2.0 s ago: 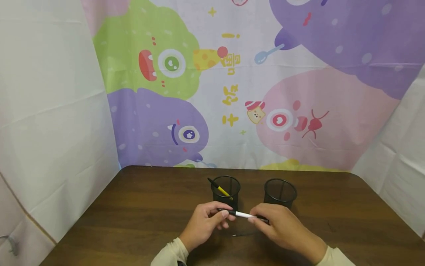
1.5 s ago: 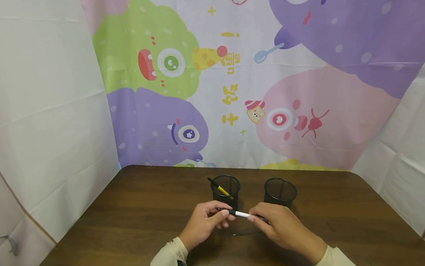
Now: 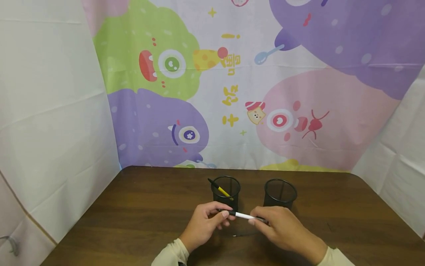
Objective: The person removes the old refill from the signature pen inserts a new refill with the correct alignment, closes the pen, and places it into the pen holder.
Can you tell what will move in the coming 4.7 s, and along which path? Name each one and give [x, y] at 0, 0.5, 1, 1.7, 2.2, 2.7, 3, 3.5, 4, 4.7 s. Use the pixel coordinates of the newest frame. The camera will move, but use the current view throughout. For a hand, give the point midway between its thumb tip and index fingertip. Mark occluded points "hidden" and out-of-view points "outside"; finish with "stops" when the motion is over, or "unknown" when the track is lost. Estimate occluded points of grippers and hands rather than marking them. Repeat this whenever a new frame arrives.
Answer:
white pen with black grip: [242, 216] [243, 213] [244, 210] [243, 211] [241, 214] [240, 213] [240, 214] [235, 211] [230, 208] [222, 199]
left hand: [228, 207] [226, 205] [225, 203] [230, 203] [232, 205] [230, 203] [229, 203] [226, 200] [222, 197] [214, 190]

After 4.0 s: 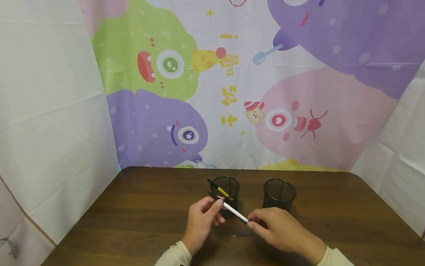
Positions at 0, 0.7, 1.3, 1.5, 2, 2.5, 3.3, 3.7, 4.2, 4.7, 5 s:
white pen with black grip: [230, 208] [221, 199] [214, 190] [212, 187] [208, 182] [212, 184] [217, 193] [218, 196] [223, 195] stops
left hand: [221, 197] [213, 190] [205, 182] [204, 179] [199, 174] [200, 174] [206, 177] [210, 176] [212, 180] stops

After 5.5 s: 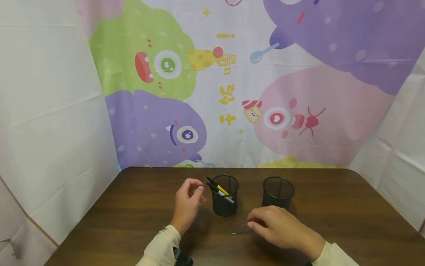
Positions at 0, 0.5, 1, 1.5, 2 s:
left hand: [202, 183] [208, 198] [209, 206] [205, 206] [203, 203]
right hand: [244, 219] [249, 219] [257, 219] [263, 219] [273, 218]

